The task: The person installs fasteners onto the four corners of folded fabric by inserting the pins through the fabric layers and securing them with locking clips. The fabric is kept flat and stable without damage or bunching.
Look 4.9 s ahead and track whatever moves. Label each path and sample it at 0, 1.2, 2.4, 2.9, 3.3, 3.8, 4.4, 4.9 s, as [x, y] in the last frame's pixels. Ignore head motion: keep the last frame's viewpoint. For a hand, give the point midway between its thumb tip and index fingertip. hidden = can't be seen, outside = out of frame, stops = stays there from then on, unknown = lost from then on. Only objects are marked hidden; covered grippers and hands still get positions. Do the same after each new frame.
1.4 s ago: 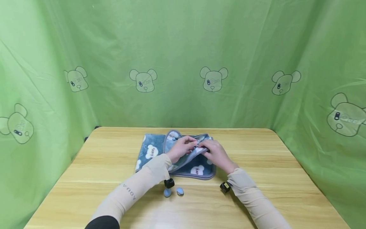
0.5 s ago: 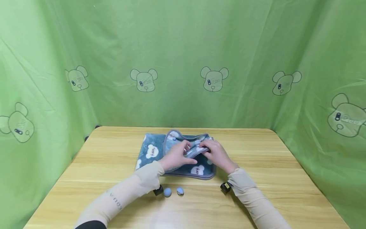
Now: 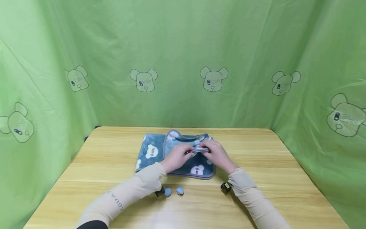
left hand: [204, 153] [178, 134] [179, 141] [191, 152] [201, 167] [203, 173] [204, 170] [202, 160]
right hand: [209, 148] [233, 138] [240, 162] [245, 165] [242, 167] [242, 167] [243, 167] [239, 163]

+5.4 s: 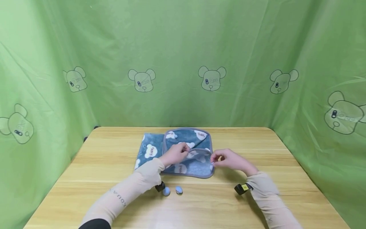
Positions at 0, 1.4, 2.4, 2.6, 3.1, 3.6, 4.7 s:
small blue fastener pin: [213, 163] [195, 155] hidden hidden hidden hidden hidden
left hand: [197, 151] [198, 152] [198, 153] [198, 153] [198, 153] [195, 152] [192, 190]
right hand: [220, 163] [204, 153] [203, 142] [203, 143] [203, 148] stops

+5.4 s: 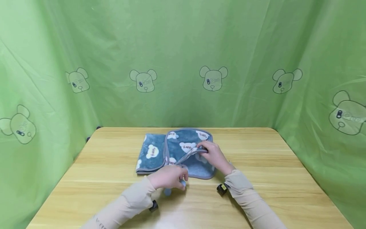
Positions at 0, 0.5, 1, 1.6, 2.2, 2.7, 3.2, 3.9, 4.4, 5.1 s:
round blue locking clip: [183, 183] [191, 156] [191, 136] [192, 139] [194, 142] [194, 143] [194, 145] [195, 148] hidden hidden
left hand: [194, 183] [203, 156] [202, 135] [202, 137] [204, 139] [204, 141] [203, 140] [205, 153] [205, 147] [184, 135]
right hand: [206, 149] [206, 149] [206, 149] [206, 149] [206, 149] [206, 149] [207, 148] [207, 148] [208, 147] [229, 138]

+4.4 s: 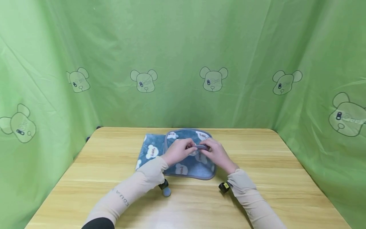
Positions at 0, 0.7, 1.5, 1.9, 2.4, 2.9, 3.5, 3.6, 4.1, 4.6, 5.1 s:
small blue fastener pin: hidden [230, 165] [229, 165] [230, 165] [230, 167] [230, 166] [229, 167] [229, 167] [226, 164] [213, 158] [200, 153]
left hand: [204, 148] [184, 135] [178, 138] [185, 138] [206, 161] [207, 176] [205, 175] [206, 174] [207, 166] [202, 147] [199, 143]
right hand: [208, 147] [229, 139] [236, 163] [237, 166] [238, 166] [237, 167] [237, 168] [237, 168] [234, 164] [220, 158] [208, 153]

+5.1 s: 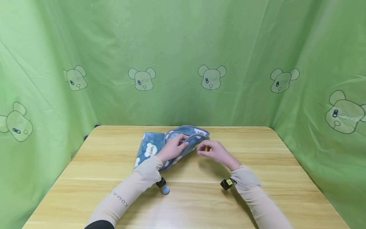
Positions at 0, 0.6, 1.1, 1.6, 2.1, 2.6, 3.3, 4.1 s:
small blue fastener pin: [198, 151] [192, 146] hidden hidden hidden hidden hidden hidden
left hand: [197, 141] [198, 143] [197, 144] [197, 143] [199, 146] [197, 145] [181, 172] [175, 189]
right hand: [207, 151] [202, 146] [201, 141] [200, 140] [202, 142] stops

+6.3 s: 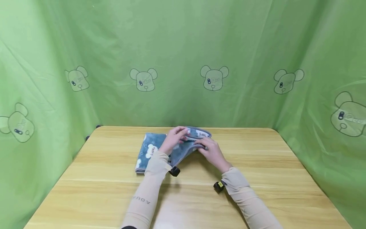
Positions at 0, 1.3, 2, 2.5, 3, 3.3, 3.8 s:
round blue locking clip: [187, 132] [193, 137] [194, 139] [195, 140] [197, 141] [198, 148] hidden
left hand: [197, 129] [202, 135] [203, 138] [202, 137] [195, 131] [179, 128] [157, 133]
right hand: [204, 145] [204, 145] [206, 144] [206, 144] [207, 147] [209, 154] [215, 164]

